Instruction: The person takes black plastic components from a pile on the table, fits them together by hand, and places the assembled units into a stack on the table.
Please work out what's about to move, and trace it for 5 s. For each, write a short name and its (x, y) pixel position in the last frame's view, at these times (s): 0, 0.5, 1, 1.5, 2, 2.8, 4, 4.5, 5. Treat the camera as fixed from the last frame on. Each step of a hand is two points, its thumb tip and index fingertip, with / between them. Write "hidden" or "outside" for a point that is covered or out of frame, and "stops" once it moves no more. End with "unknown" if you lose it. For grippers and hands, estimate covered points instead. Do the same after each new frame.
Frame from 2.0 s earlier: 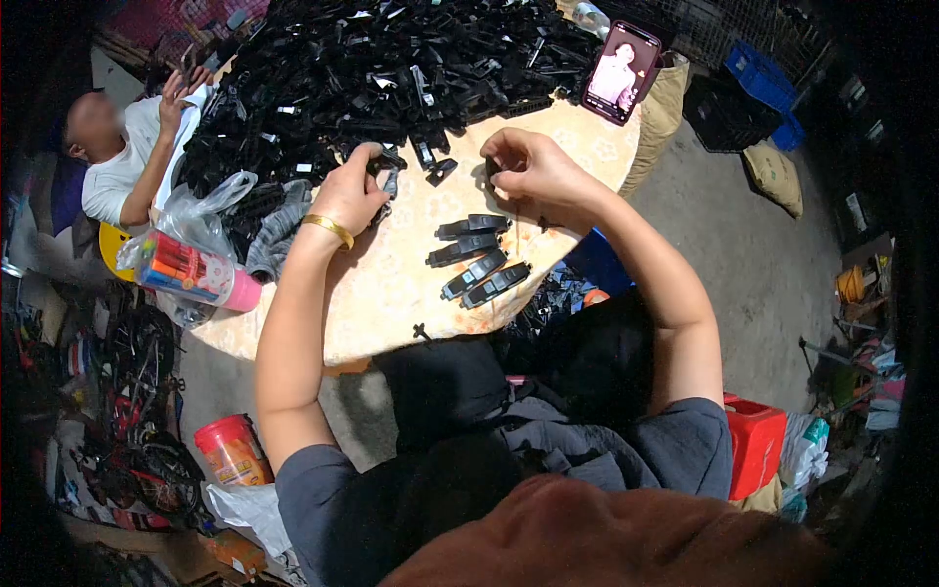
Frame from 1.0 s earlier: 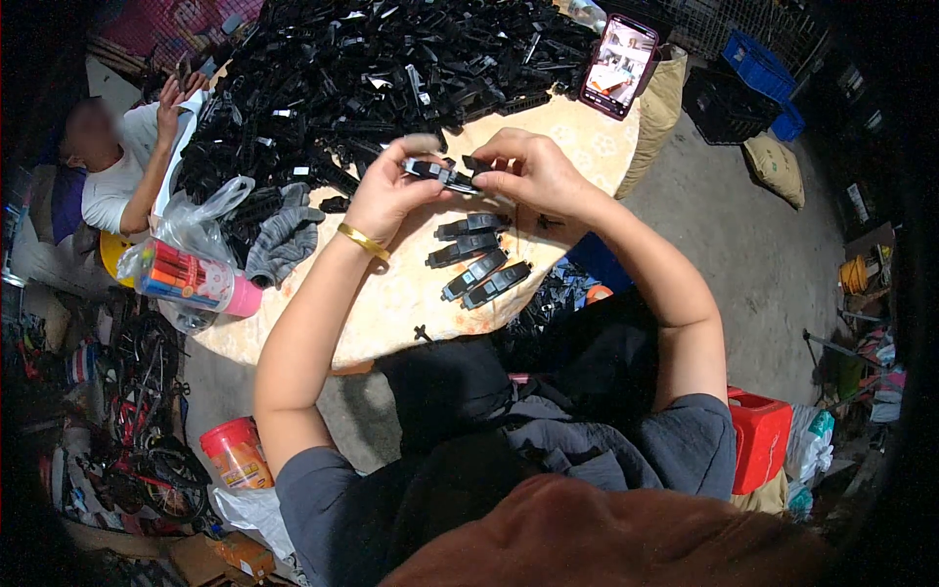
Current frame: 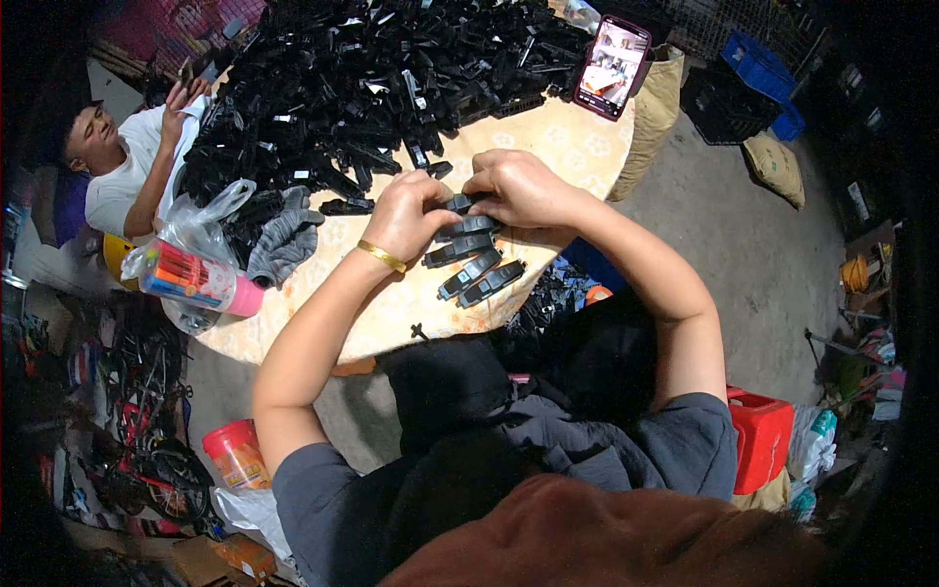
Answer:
long black plastic body: (455, 204) (471, 249) stops
small black plastic cap: (474, 200) (489, 246) stops
long black plastic body: hidden (363, 184) (447, 185) (452, 196) (456, 199) (468, 224) stops
small black plastic cap: (439, 169) (431, 171) (486, 179) (485, 187) (474, 196) (484, 217) stops
long black plastic body: hidden hidden hidden hidden hidden (438, 174) (451, 189) (462, 203) (467, 215)
small black plastic cap: hidden hidden hidden hidden hidden (495, 134) (477, 174) (478, 199) (484, 209)
left hand: (452, 219)/(442, 200) (355, 207)/(357, 168) (441, 204)/(437, 182) (447, 213)/(442, 196) (451, 212)/(447, 196) (441, 191)/(437, 157) (437, 208)/(429, 193) (448, 216)/(444, 205) (402, 173)/(409, 147)
right hand: (480, 212)/(469, 191) (440, 187)/(426, 161) (490, 173)/(486, 165) (497, 199)/(493, 179) (479, 209)/(474, 191) (489, 143)/(482, 121) (488, 189)/(478, 167) (481, 208)/(477, 194) (509, 134)/(507, 119)

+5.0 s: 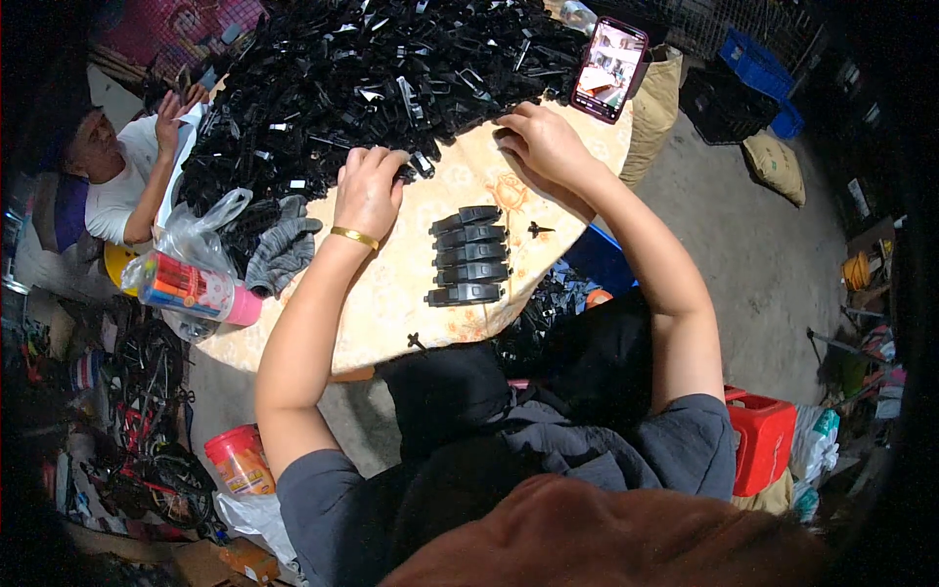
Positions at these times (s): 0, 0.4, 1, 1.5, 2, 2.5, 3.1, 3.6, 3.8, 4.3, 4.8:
long black plastic body: (401, 169) (428, 179) (436, 199) (439, 198) (439, 199) (438, 199) (465, 215) (456, 223) stops
small black plastic cap: (505, 134) (518, 139) (465, 183) (478, 181) (477, 178) (461, 187) (482, 211) (473, 215) stops
long black plastic body: hidden hidden hidden hidden hidden hidden hidden (383, 178) (402, 182) (429, 190) (437, 182)
small black plastic cap: hidden hidden (499, 138) (499, 138) (499, 138) (499, 138) (499, 138) (490, 153) (494, 152) (484, 168) (487, 170)
left hand: (398, 181)/(404, 155) (428, 184)/(420, 157) (434, 213)/(428, 194) (438, 212)/(431, 196) (436, 212)/(430, 198) (438, 210)/(433, 195) (451, 224)/(447, 210) (376, 182)/(381, 160) (397, 189)/(400, 166) (431, 208)/(435, 182) (417, 211)/(440, 202)
right hand: (505, 139)/(502, 124) (516, 144)/(509, 129) (474, 191)/(457, 167) (484, 186)/(489, 173) (497, 183)/(493, 166) (484, 197)/(477, 178) (467, 198)/(467, 183) (483, 160)/(480, 146) (498, 161)/(485, 140) (487, 161)/(481, 153) (495, 178)/(494, 161)

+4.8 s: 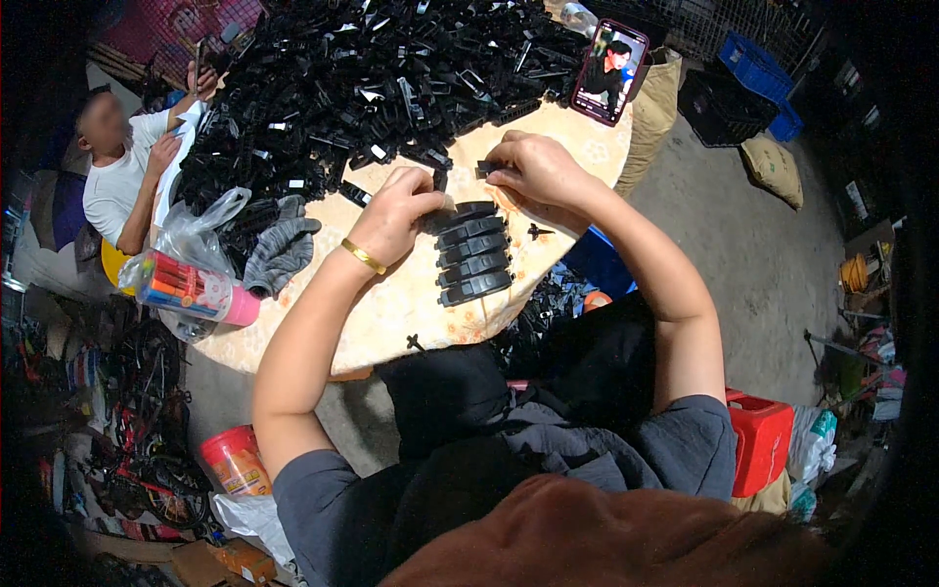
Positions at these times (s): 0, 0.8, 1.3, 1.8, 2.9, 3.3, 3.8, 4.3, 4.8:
long black plastic body: (439, 182) (435, 190) (444, 224) stops
small black plastic cap: (487, 170) (456, 180) (462, 217) stops
long black plastic body: hidden (426, 154) (432, 158) (451, 192) (444, 191) (446, 220) (453, 225) stops
small black plastic cap: hidden hidden hidden (471, 130) (466, 177) (465, 211) stops
long black plastic body: (355, 194) (355, 194) (355, 194) (355, 194) (355, 194) (389, 191) (430, 189) (449, 202) (443, 200)
small black plastic cap: hidden hidden hidden hidden hidden hidden (437, 147) (437, 162) (465, 150)
left hand: (416, 211)/(439, 202) (427, 203)/(417, 195) (433, 182)/(425, 146) (441, 202)/(441, 187) (441, 204)/(430, 194) (406, 183)/(387, 180) (418, 201)/(420, 162) (440, 218)/(425, 204) (438, 216)/(422, 202)
right hand: (494, 179)/(493, 161) (465, 187)/(458, 170) (465, 129)/(462, 116) (489, 132)/(479, 121) (474, 196)/(459, 177) (458, 201)/(456, 191) (452, 153)/(443, 140) (444, 170)/(431, 157) (468, 162)/(447, 136)

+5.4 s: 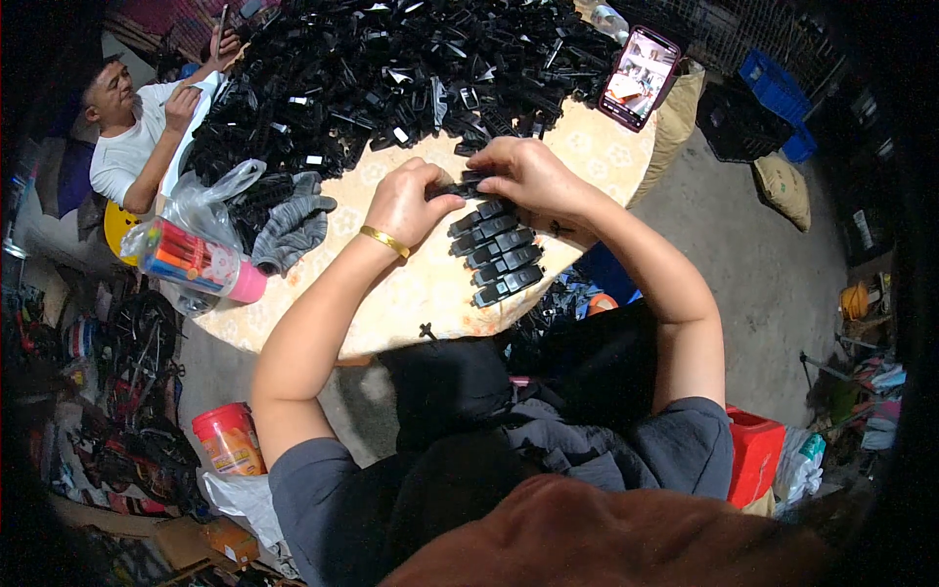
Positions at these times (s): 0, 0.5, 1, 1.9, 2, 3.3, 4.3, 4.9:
long black plastic body: (459, 189) (462, 188) (481, 216) (481, 232) stops
small black plastic cap: (477, 178) (486, 179) (500, 214) (499, 225) stops
left hand: (458, 205)/(443, 189) (456, 204)/(444, 187) (468, 228)/(462, 212) (445, 180)/(437, 169) (439, 173)/(431, 163) (457, 214)/(446, 197) (457, 188)/(457, 171) (457, 207)/(443, 189)
right hand: (483, 181)/(469, 162) (501, 187)/(486, 168) (488, 152)/(486, 131) (482, 172)/(473, 156) (480, 177)/(471, 161) (481, 207)/(470, 190) (482, 199)/(456, 169) (477, 163)/(469, 151)

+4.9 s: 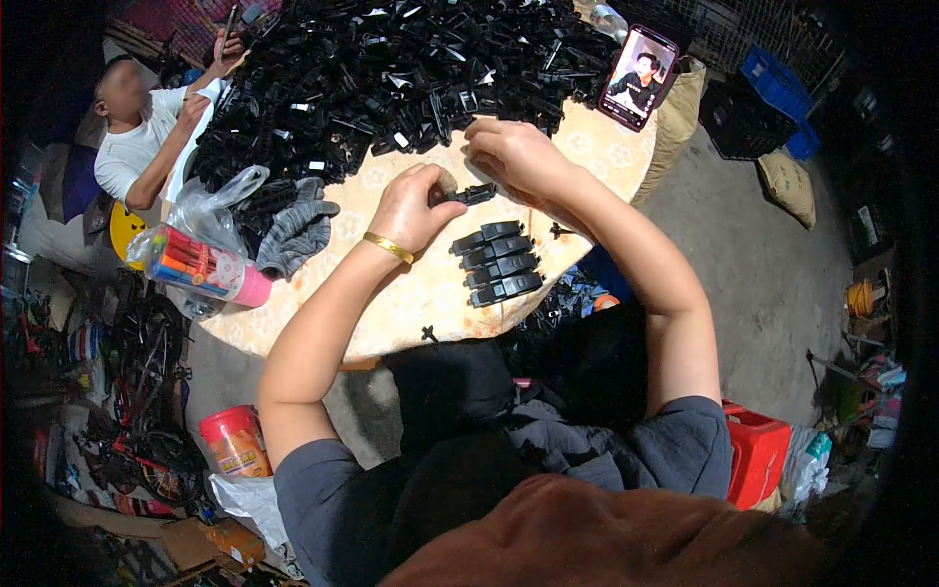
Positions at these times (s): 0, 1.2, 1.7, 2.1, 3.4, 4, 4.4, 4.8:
long black plastic body: (465, 195) (472, 228) (481, 250) stops
small black plastic cap: (478, 147) (490, 221) (498, 242) stops
long black plastic body: hidden hidden (369, 152) (433, 180) (468, 213) (482, 231) stops
small black plastic cap: hidden hidden (496, 123) (504, 181) (480, 208) (499, 222) stops
long black plastic body: hidden hidden hidden (379, 162) (379, 162) (440, 177) stops
small black plastic cap: hidden hidden hidden (451, 160) (451, 160) (467, 154) (467, 171) (465, 169)
left hand: (458, 210)/(444, 193) (456, 225)/(447, 213) (368, 162)/(361, 154) (436, 197)/(435, 171) (460, 220)/(452, 204) (424, 187)/(419, 171) (435, 195)/(428, 175) (435, 190)/(428, 173)
right hand: (478, 166)/(470, 155) (479, 210)/(476, 196) (503, 151)/(505, 145) (515, 186)/(496, 174) (481, 213)/(478, 195) (467, 169)/(451, 142) (474, 183)/(465, 164) (472, 175)/(460, 158)

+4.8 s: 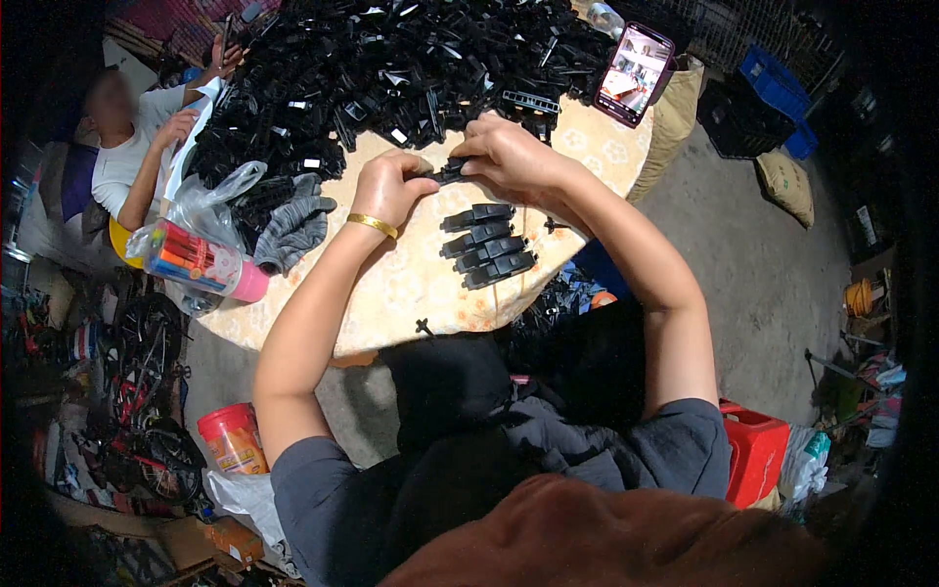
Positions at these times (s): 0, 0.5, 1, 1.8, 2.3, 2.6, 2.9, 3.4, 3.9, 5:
long black plastic body: (440, 175) (443, 174) (456, 200) (454, 218) stops
small black plastic cap: (459, 164) (466, 166) (471, 196) (472, 209) stops
long black plastic body: hidden hidden hidden hidden (431, 177) (422, 180) (432, 206) (449, 189) (453, 202) (462, 215)
small black plastic cap: hidden hidden hidden (477, 154) (470, 175) (476, 181) (485, 178) (472, 174) (467, 198) (480, 210)
left hand: (431, 187)/(424, 171) (426, 185)/(415, 171) (443, 207)/(436, 193) (397, 173)/(384, 152) (407, 169)/(421, 142) (408, 186)/(420, 164) (416, 201)/(440, 198) (438, 208)/(425, 191) (455, 219)/(445, 199) (393, 186)/(385, 162)
right hand: (468, 172)/(456, 155) (469, 175)/(455, 155) (471, 211)/(465, 194) (485, 154)/(476, 141) (473, 173)/(465, 166) (471, 172)/(474, 168) (494, 189)/(484, 170) (477, 187)/(469, 163) (469, 202)/(465, 186) (463, 146)/(454, 134)

